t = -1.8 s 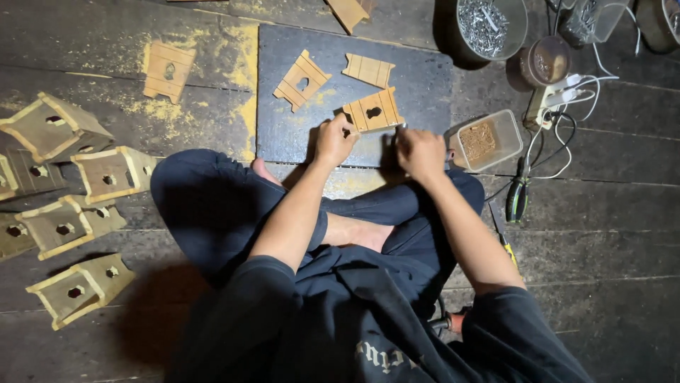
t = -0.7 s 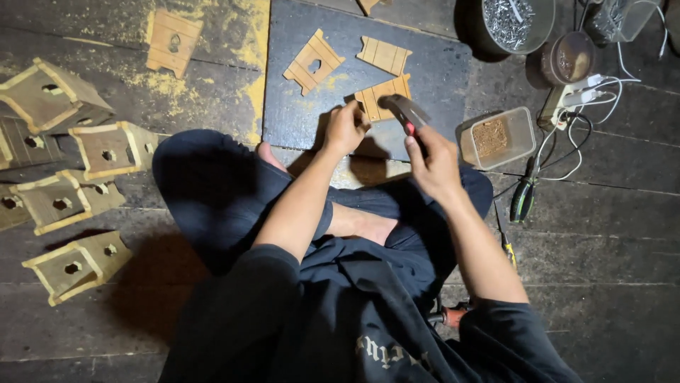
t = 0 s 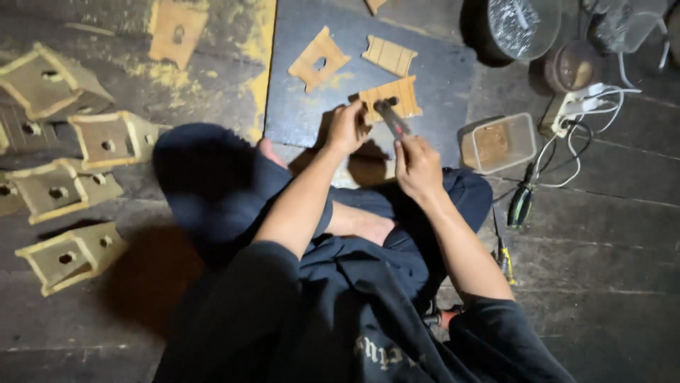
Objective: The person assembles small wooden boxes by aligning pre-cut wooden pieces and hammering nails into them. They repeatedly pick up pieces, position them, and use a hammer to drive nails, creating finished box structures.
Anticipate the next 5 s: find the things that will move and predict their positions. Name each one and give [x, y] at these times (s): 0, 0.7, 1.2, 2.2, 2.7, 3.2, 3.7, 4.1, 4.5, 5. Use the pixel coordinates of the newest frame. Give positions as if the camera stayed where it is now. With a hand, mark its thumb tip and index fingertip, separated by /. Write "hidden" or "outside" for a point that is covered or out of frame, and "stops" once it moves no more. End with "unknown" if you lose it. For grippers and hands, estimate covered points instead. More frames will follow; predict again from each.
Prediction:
red-handled claw hammer: [397, 127] [413, 137] [390, 138] [416, 134] [416, 134] [423, 146] [424, 169] [446, 165] stops
left hand: [369, 109]/[366, 119] [370, 125]/[363, 120] [371, 121]/[365, 119] [368, 130]/[363, 120] [366, 126]/[363, 118] [371, 123]/[366, 120] [373, 122]/[363, 117] [371, 116]/[360, 117] stops
right hand: [398, 143]/[399, 151] [410, 153]/[405, 147] [391, 144]/[392, 149] [415, 142]/[411, 154] [405, 138]/[403, 139] [406, 139]/[400, 147] [409, 169]/[409, 160] [486, 138]/[489, 135] [480, 146]/[488, 145] [499, 136]/[499, 135]

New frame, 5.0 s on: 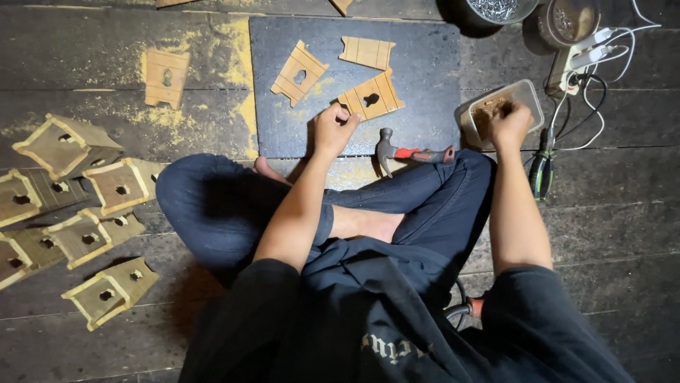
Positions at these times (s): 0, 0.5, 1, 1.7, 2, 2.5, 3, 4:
red-handled claw hammer: [405, 153] [405, 153] [405, 153] [405, 153] [405, 153] [405, 153] [405, 153] [392, 124]
right hand: [499, 109]/[500, 108] [417, 91]/[414, 90] [383, 112]/[385, 112] [381, 115]/[384, 115] [378, 113]/[382, 115] [377, 114]/[379, 119] [379, 127]/[379, 118] [399, 141]/[398, 135]

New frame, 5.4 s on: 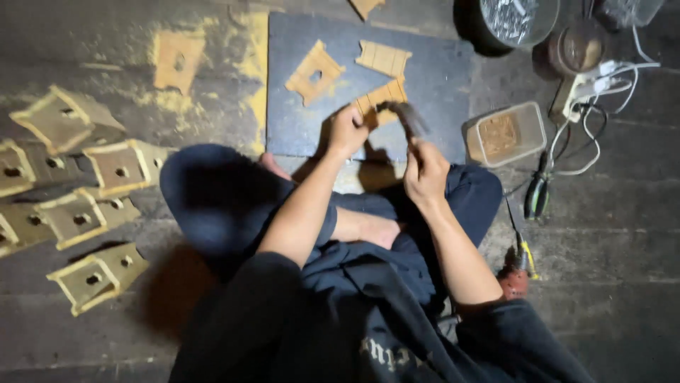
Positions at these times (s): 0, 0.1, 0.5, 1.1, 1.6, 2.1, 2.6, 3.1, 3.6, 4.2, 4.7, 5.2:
red-handled claw hammer: [411, 128] [413, 131] [405, 127] [387, 176] [376, 183] [376, 183] [376, 183] [376, 183] [388, 176] stops
wooden box piece with keyhole cutout: [380, 101] [383, 103] [380, 102] [364, 89] [362, 88] [366, 90] [367, 89] [365, 88] [356, 91] [380, 100] [349, 85] [351, 82]
plain grooved wooden panel: [382, 59] [382, 59] [382, 59] [382, 59] [382, 59] [382, 59] [382, 59] [382, 59] [382, 59] [382, 59] [404, 55] [385, 88]
left hand: [364, 123]/[358, 124] [364, 122]/[358, 125] [372, 122]/[356, 125] [355, 106]/[342, 110] [352, 103]/[340, 113] [358, 105]/[346, 116] [359, 104]/[348, 114] [354, 100]/[347, 104] [334, 82]/[323, 73] [397, 147]/[366, 90] [365, 116]/[334, 73] [364, 117]/[336, 64]
right hand: [415, 148]/[409, 145] [412, 152]/[409, 147] [407, 148]/[404, 137] [399, 188]/[389, 181] [427, 365]/[402, 290] [417, 368]/[376, 314] [420, 371]/[373, 321] [381, 263]/[376, 205] [411, 226]/[410, 211] [381, 98]/[386, 92] [369, 77]/[347, 41] [407, 91]/[413, 87]

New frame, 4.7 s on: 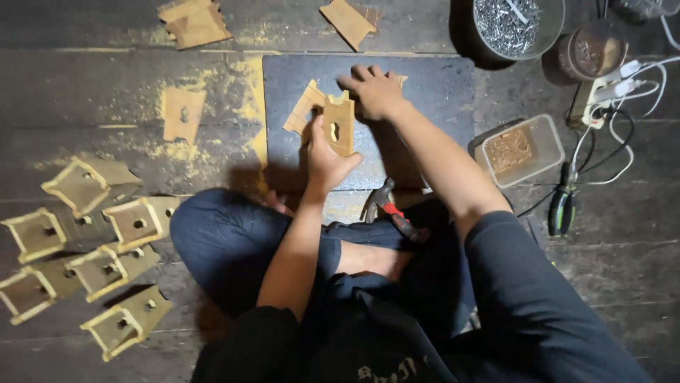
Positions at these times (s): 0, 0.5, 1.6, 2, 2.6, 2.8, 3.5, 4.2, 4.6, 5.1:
wooden box piece with keyhole cutout: [338, 126] [339, 124] [383, 135] [379, 130] stops
plain grooved wooden panel: [397, 83] [381, 120] [382, 141] [382, 148] [379, 148] [380, 148] [378, 149] [385, 150] stops
left hand: [357, 154]/[323, 115] [355, 156]/[323, 108] [376, 167]/[355, 121] [363, 156]/[354, 128] [360, 147]/[352, 138] [356, 148]/[348, 143] [355, 147]/[349, 147] [373, 149]/[377, 134] [381, 149]/[376, 147] [382, 147]/[373, 147]
right hand: [363, 110]/[338, 78] [401, 123]/[406, 118] [396, 150]/[405, 133] [398, 147]/[402, 131] [400, 146]/[402, 143] [401, 148]/[404, 139] [399, 145]/[402, 137] [399, 148]/[401, 144] [402, 148]/[405, 149] [400, 148]/[404, 149]

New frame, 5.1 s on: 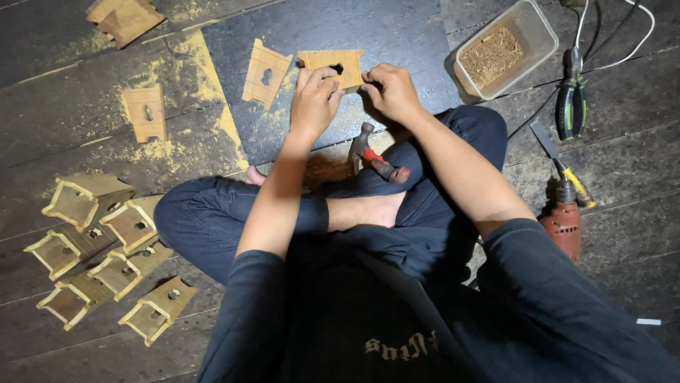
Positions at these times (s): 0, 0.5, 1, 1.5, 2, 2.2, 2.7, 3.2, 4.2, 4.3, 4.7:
right hand: [363, 85]/[367, 85] [363, 86]/[369, 87] [477, 23]/[472, 19] [477, 52]/[498, 47] [488, 32]/[486, 38] [486, 33]/[488, 44] [436, 36]/[431, 35] [363, 84]/[360, 80] [362, 86]/[359, 80] [361, 87]/[361, 83] [364, 84]/[360, 62]

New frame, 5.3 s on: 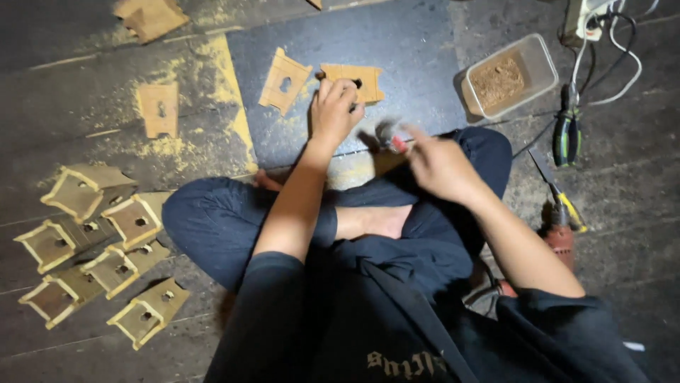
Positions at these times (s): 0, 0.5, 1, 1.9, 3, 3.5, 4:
red-handled claw hammer: [396, 140] [426, 100] [416, 101] [404, 107] [437, 90] [399, 96] [400, 98]
left hand: [361, 105]/[351, 104] [360, 106]/[349, 103] [360, 105]/[350, 104] [360, 103]/[350, 104] [383, 176]/[376, 183] [393, 336]/[404, 334] [402, 357]/[395, 337]
right hand: [412, 157]/[404, 128] [417, 116]/[427, 98] [405, 120]/[405, 106] [397, 127]/[402, 114] [434, 103]/[436, 82] [406, 110]/[411, 104] [404, 111]/[413, 108]

